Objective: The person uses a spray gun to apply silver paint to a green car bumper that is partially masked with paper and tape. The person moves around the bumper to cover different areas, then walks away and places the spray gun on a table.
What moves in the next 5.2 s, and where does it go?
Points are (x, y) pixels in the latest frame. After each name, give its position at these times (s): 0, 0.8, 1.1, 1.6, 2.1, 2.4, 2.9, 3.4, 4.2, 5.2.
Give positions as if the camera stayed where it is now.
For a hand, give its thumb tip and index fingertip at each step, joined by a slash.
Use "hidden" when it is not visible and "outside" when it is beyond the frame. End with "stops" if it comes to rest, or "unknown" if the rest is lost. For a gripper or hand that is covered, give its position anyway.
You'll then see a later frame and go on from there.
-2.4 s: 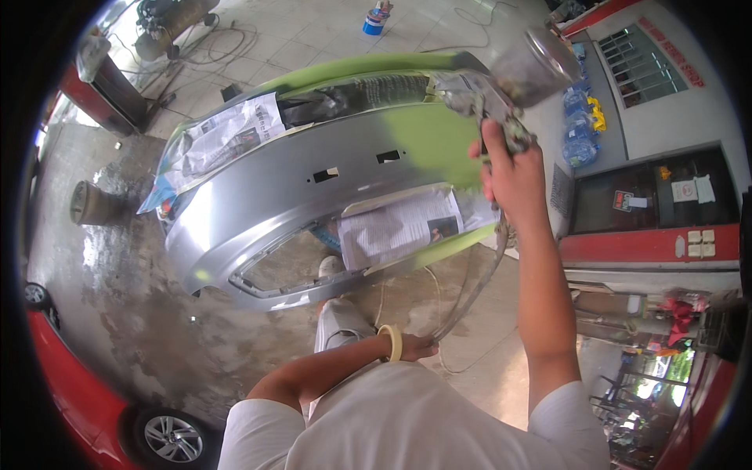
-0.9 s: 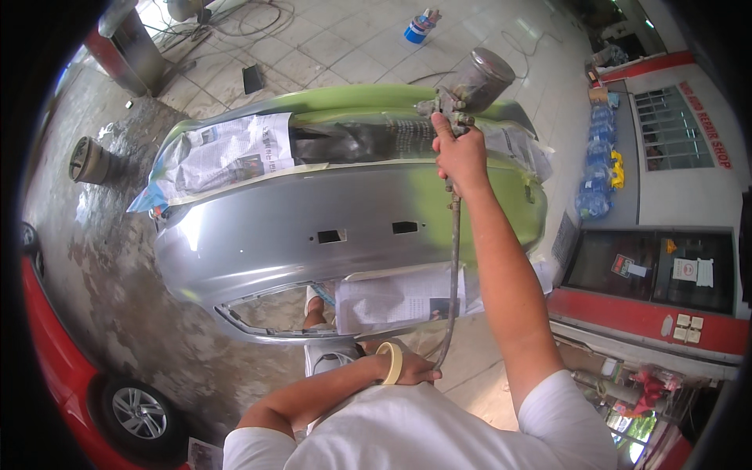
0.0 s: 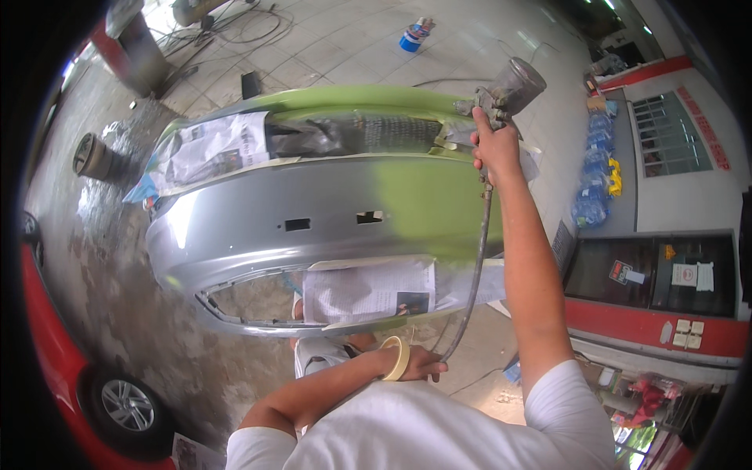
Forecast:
metal spray gun with paint cup: (503, 99) (351, 48) (458, 62) (540, 98) (532, 84) (528, 85) (564, 140) (587, 337) (576, 339) (606, 269)
long grey air hose: (476, 286) (391, 263) (453, 262) (503, 273) (512, 268) (516, 270) (525, 298) (489, 407) (524, 352) (545, 284)
left hand: (446, 367)/(434, 375) (405, 364)/(408, 361) (416, 375)/(419, 352) (451, 377)/(454, 351) (471, 365)/(476, 327) (482, 364)/(484, 324) (443, 375)/(439, 367) (408, 397)/(402, 393) (544, 379)/(543, 370) (571, 301)/(568, 296)
right hand: (474, 109)/(475, 124) (323, 71)/(337, 85) (427, 75)/(434, 91) (514, 101)/(514, 114) (507, 92)/(511, 106) (506, 87)/(511, 109) (548, 144)/(532, 150) (580, 343)/(560, 340) (569, 361)/(555, 362) (612, 293)/(598, 276)

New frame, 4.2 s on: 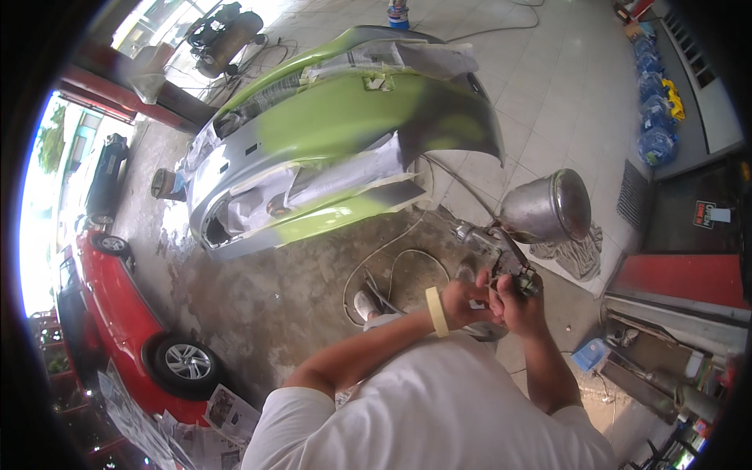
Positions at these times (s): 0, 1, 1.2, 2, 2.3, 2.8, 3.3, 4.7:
metal spray gun with paint cup: (517, 235) (575, 118) (562, 89) (578, 50) (570, 29) outside outside outside
long grey air hose: (405, 253) (456, 162) (458, 136) (567, 93) (586, 85) (549, 55) outside (362, 7)
left hand: (496, 324)/(497, 309) (565, 203)/(564, 198) (573, 168)/(569, 161) (604, 100)/(593, 89) (602, 76)/(597, 73) (559, 34)/(552, 32) outside outside
right hand: (501, 276)/(486, 282) (594, 149)/(565, 134) (584, 114)/(556, 105) (602, 63)/(580, 58) (593, 43)/(574, 41) (549, 8)/(530, 8) outside outside

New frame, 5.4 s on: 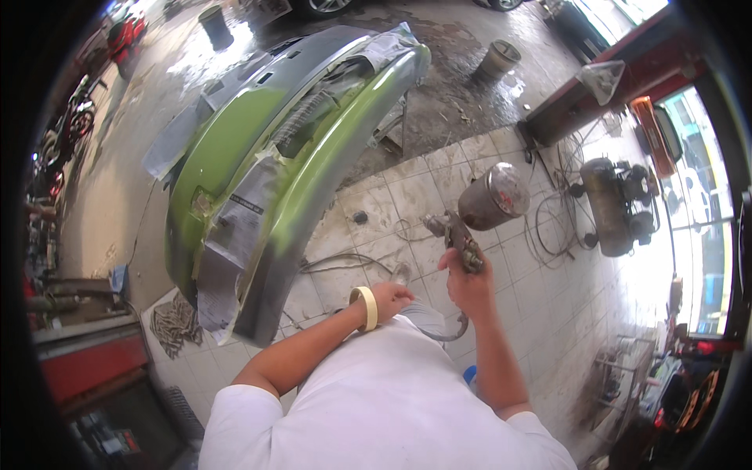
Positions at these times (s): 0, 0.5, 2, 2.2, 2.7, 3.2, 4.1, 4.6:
metal spray gun with paint cup: (472, 219) (387, 100) (301, 89) (311, 71) (332, 70) (437, 196) (419, 292) (384, 341)
long grey air hose: (450, 337) (445, 239) (387, 187) (384, 175) (393, 183) (427, 261) (350, 282) (316, 308)
left hand: (406, 302)/(410, 299) (438, 281)/(439, 275) (412, 242)/(420, 239) (406, 230)/(412, 228) (405, 232)/(407, 221) (377, 218)/(377, 217) (394, 292)/(391, 293) (354, 339)/(353, 336)
right hand: (447, 250)/(445, 255) (379, 128)/(379, 140) (295, 114)/(307, 123) (305, 91)/(319, 103) (325, 84)/(335, 99) (436, 241)/(425, 217) (420, 331)/(414, 306) (378, 374)/(373, 350)

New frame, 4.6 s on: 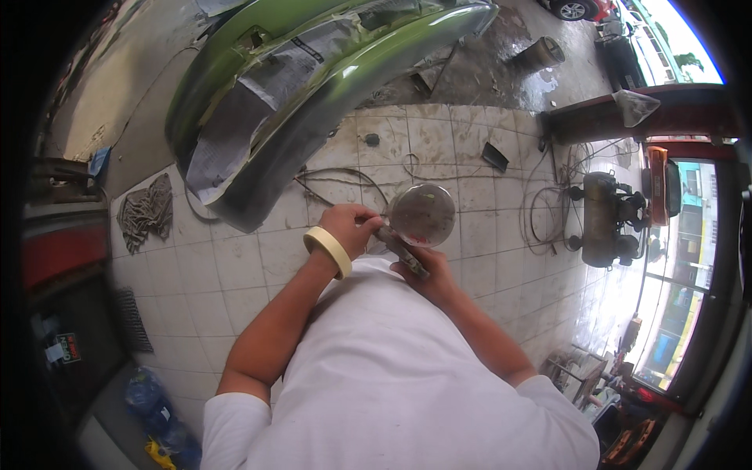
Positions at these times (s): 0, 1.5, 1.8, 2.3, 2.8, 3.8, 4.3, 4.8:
metal spray gun with paint cup: (411, 229) (409, 230) (399, 225) (395, 224) (407, 209) (279, 35) (241, 9) outside
long grey air hose: (347, 173) (293, 189) (284, 194) (285, 197) (310, 171) (313, 212) (266, 183) (261, 170)
left hand: (379, 220)/(375, 218) (369, 227)/(369, 226) (364, 227)/(360, 223) (358, 226)/(356, 222) (366, 208)/(365, 203) (324, 298)/(351, 279) (294, 300)/(323, 283) (284, 290)/(313, 274)
right hand: (394, 269)/(396, 237) (387, 270)/(390, 235) (379, 269)/(382, 233) (375, 270)/(377, 234) (382, 252)/(389, 221) (247, 68)/(264, 78) (216, 34)/(234, 46) (228, 24)/(242, 39)

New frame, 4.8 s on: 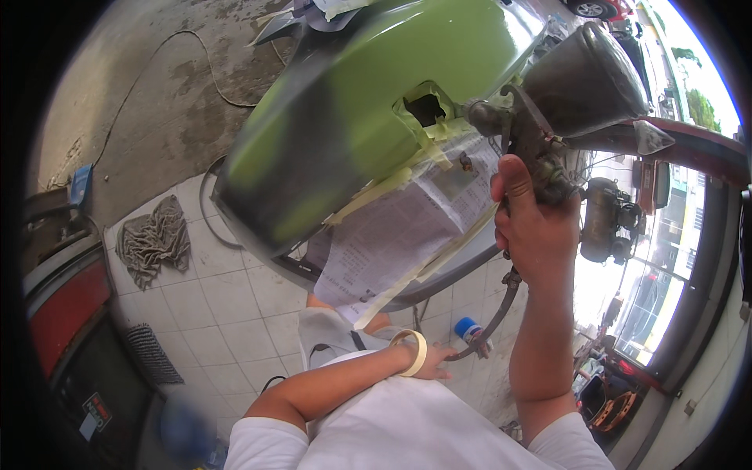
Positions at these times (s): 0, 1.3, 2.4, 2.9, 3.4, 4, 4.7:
metal spray gun with paint cup: (546, 117) (541, 173) (578, 163) (565, 166) (586, 150) (551, 199) (483, 399)
long grey air hose: (490, 330) (488, 352) (492, 329) (494, 338) (489, 327) (477, 359) (432, 463)
left hand: (449, 377)/(454, 351) (441, 379)/(441, 356) (438, 367)/(437, 347) (438, 368)/(438, 347) (433, 367)/(436, 345) (457, 372)/(459, 347) (417, 413)/(418, 406)
right hand: (505, 155)/(499, 177) (507, 214)/(495, 229) (542, 181)/(530, 197) (535, 196)/(516, 210) (534, 174)/(526, 183) (506, 239)/(490, 243) (442, 433)/(445, 409)

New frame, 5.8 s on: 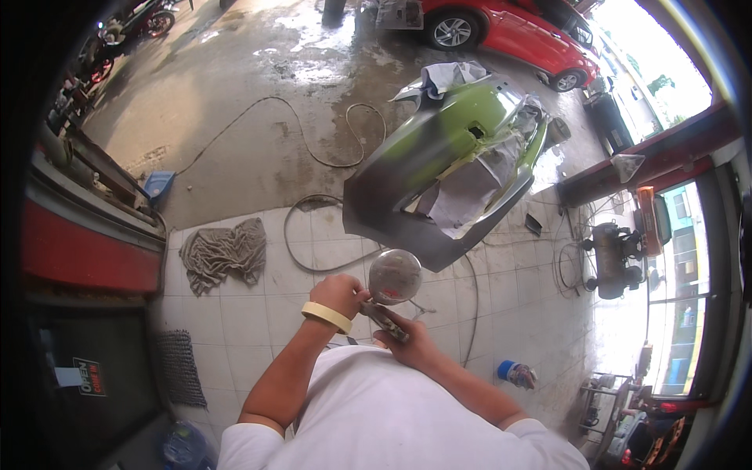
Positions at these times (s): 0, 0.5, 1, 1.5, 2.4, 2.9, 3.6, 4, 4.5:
metal spray gun with paint cup: (389, 294) (390, 302) (380, 318) (387, 311) (386, 287) (245, 181) (185, 120) (145, 97) (110, 115)
long grey air hose: (317, 271) (330, 243) (330, 263) (344, 234) (296, 296) (201, 280) (158, 185) (137, 166) (154, 87)
left hand: (366, 294)/(359, 294) (361, 290)/(359, 293) (357, 307)/(353, 311) (366, 295)/(359, 299) unknown
right hand: (376, 335)/(378, 307) (368, 335)/(375, 309) (360, 345)/(365, 321) (360, 337)/(373, 312) (350, 306)/(348, 303) (220, 196)/(222, 203) (167, 136)/(170, 144) (130, 116)/(138, 112) (112, 128)/(115, 120)

